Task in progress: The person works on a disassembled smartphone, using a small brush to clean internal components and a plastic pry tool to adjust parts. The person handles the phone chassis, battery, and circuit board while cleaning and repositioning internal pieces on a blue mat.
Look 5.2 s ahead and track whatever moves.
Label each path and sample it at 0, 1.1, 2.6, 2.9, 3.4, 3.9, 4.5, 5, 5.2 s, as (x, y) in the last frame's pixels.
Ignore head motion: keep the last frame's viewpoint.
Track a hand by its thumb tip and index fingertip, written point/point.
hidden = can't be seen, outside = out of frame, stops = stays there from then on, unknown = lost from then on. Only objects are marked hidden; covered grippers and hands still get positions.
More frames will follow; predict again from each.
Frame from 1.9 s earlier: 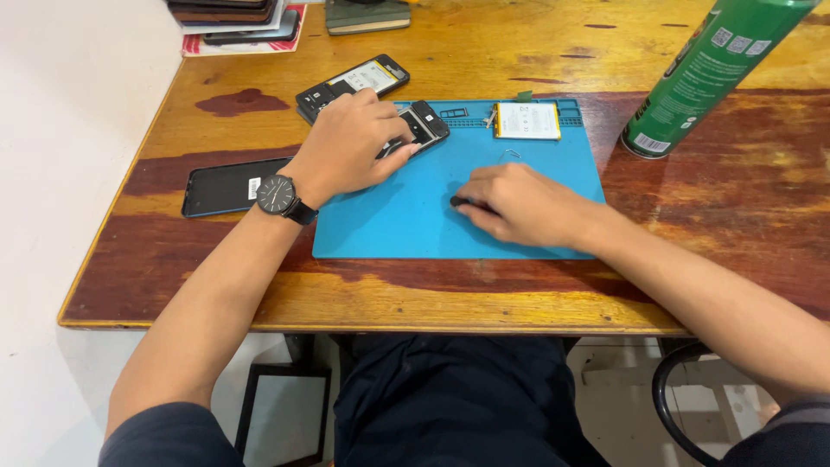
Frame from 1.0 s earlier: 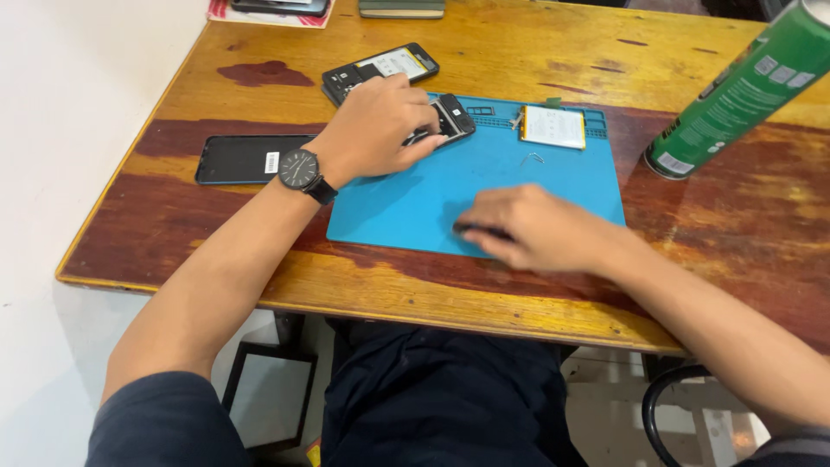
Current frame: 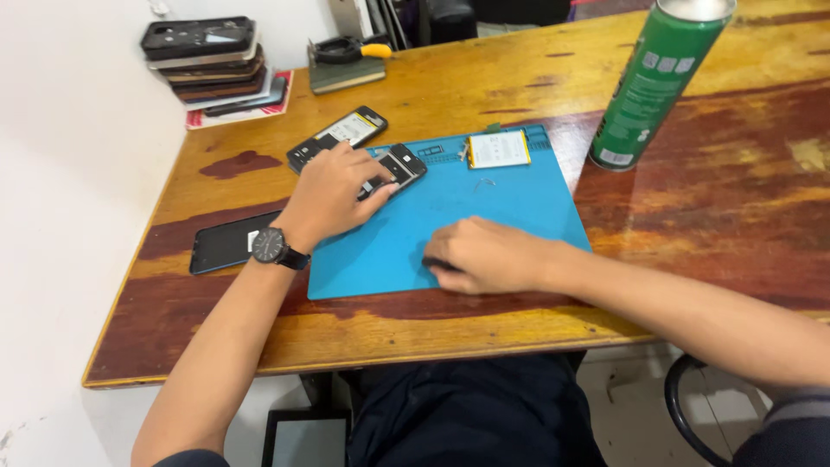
opened smartphone chassis: (376, 180) (374, 186) (378, 185) (376, 186) (387, 200) (395, 216) stops
black long-handled brush: (499, 267) (524, 267) (523, 229) (493, 273) (494, 240) (515, 206) (550, 166) (551, 161) (552, 160)
left hand: (389, 192)/(383, 185) (389, 212)/(370, 155) (393, 211)/(373, 152) (390, 212)/(371, 154) (400, 226)/(397, 164) (395, 246)/(410, 194) (348, 197)/(360, 169) (336, 205)/(327, 196) (345, 215)/(341, 203)
right hand: (439, 276)/(439, 269) (469, 276)/(466, 260) (456, 226)/(451, 211) (432, 283)/(426, 269) (431, 253)/(421, 239) (455, 235)/(465, 223) (486, 166)/(491, 158) (494, 156)/(500, 141) (493, 153)/(501, 139)

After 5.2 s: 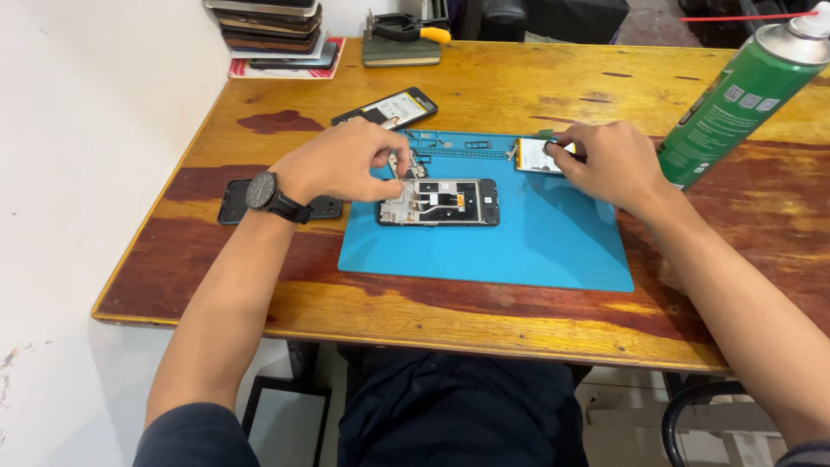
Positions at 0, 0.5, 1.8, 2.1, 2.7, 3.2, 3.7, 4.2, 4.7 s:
opened smartphone chassis: (438, 202) (439, 202) (435, 203) (437, 202) (433, 202) (446, 202) (445, 202) (453, 205) (456, 206)
black long-handled brush: (610, 166) (608, 172) (551, 198) (540, 195) (549, 198) (598, 162) (605, 163) hidden hidden
left hand: (395, 189)/(392, 175) (407, 213)/(415, 196) (438, 232)/(442, 195) (439, 231)/(441, 196) (439, 234)/(442, 197) (448, 238)/(442, 176) (449, 236)/(445, 179) (462, 239)/(458, 179) (469, 241)/(484, 178)
right hand: (550, 150)/(559, 137) (542, 166)/(553, 162) (507, 218)/(477, 202) (497, 206)/(467, 183) (502, 218)/(475, 207) (549, 153)/(537, 135) (539, 191)/(539, 170) (538, 188)/(535, 166) (525, 180)/(526, 162)

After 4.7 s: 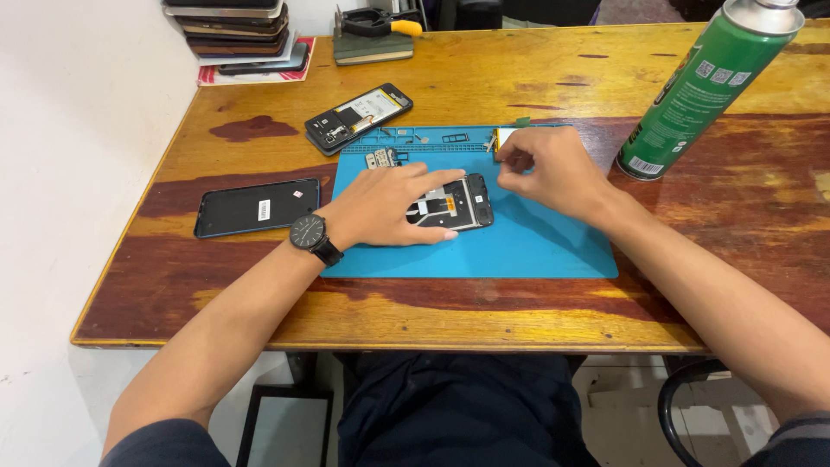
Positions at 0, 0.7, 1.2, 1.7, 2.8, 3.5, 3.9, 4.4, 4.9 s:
thin curved wire: (501, 175) (471, 182) (470, 183) (468, 182) (468, 185) stops
left hand: (449, 240)/(460, 176) (459, 244)/(463, 170) (454, 243)/(472, 193) (454, 244)/(467, 195) (455, 244)/(459, 185) stops
right hand: (501, 175)/(501, 158) (483, 191)/(476, 182) (482, 185)/(479, 178) (481, 188)/(480, 181) (481, 192)/(479, 185) stops

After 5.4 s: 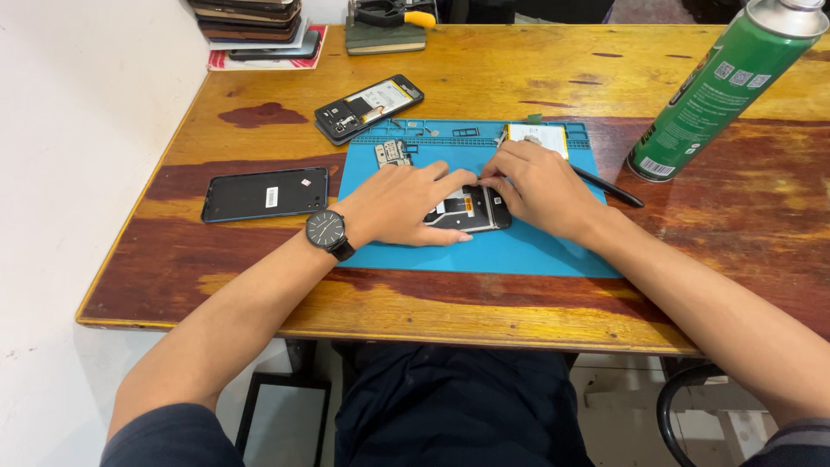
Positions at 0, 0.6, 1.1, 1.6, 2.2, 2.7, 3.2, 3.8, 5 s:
opened smartphone chassis: (453, 209) (453, 208) (454, 208) (454, 208) (454, 206) (453, 204) (429, 182) stops
thin curved wire: (479, 180) (485, 173) (487, 173) (480, 180) (473, 175) (475, 171) (486, 175) (467, 197) hidden
left hand: (464, 240)/(469, 181) (464, 242)/(484, 190) (466, 242)/(474, 192) (467, 239)/(461, 176) (467, 239)/(466, 160) (464, 242)/(468, 150) (435, 205)/(445, 139) (420, 202)/(447, 143) (428, 204)/(451, 141)
right hand: (490, 186)/(492, 177) (493, 172)/(493, 165) (495, 173)/(494, 166) (488, 186)/(492, 181) (484, 182)/(484, 176) (486, 176)/(488, 169) (494, 178)/(496, 174) (475, 204)/(475, 198) (468, 215)/(452, 201)

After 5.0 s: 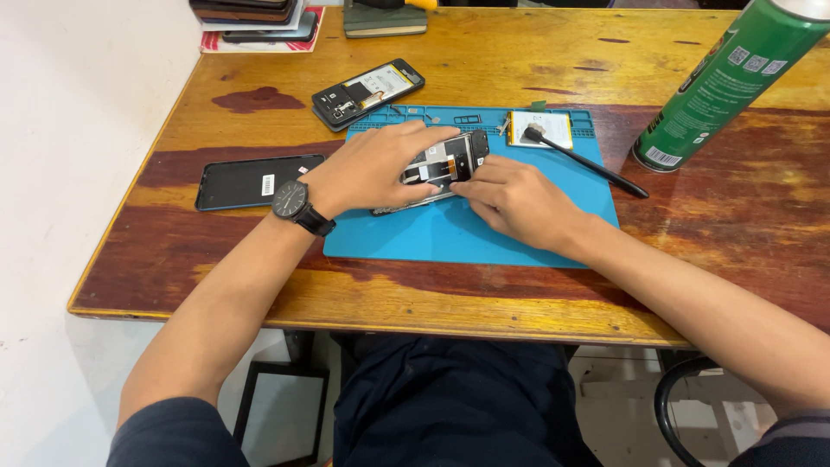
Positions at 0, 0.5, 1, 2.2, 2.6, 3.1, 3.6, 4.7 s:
opened smartphone chassis: (429, 173) (430, 171) (430, 170) (451, 189) stops
left hand: (431, 193)/(456, 128) (440, 195)/(456, 127) (435, 197)/(457, 127) (459, 186)/(484, 132) (454, 188)/(478, 137) (447, 190)/(476, 133) (448, 189)/(478, 135) (445, 186)/(464, 131)
right hand: (472, 205)/(456, 191) (472, 202)/(455, 185) (467, 202)/(456, 190) (474, 178)/(463, 163) (474, 179)/(460, 163) (473, 177)/(463, 164) (464, 186)/(451, 172) (477, 175)/(460, 157)

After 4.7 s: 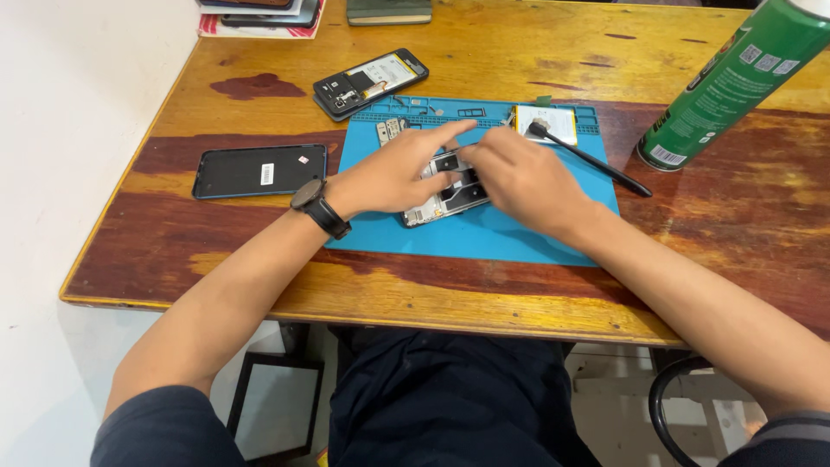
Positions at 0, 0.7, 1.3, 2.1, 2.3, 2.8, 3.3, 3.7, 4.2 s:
opened smartphone chassis: (455, 183) (455, 149) (454, 167) (456, 191) stops
left hand: (448, 181)/(469, 126) (449, 139)/(475, 134) (414, 101)/(476, 119) (453, 116)/(497, 182) (455, 116)/(496, 184) (452, 113)/(493, 180) stops
right hand: (481, 171)/(464, 152) (473, 170)/(455, 144) (462, 176)/(458, 164) (467, 178)/(466, 169) (467, 179)/(465, 171) (471, 184)/(464, 174) stops

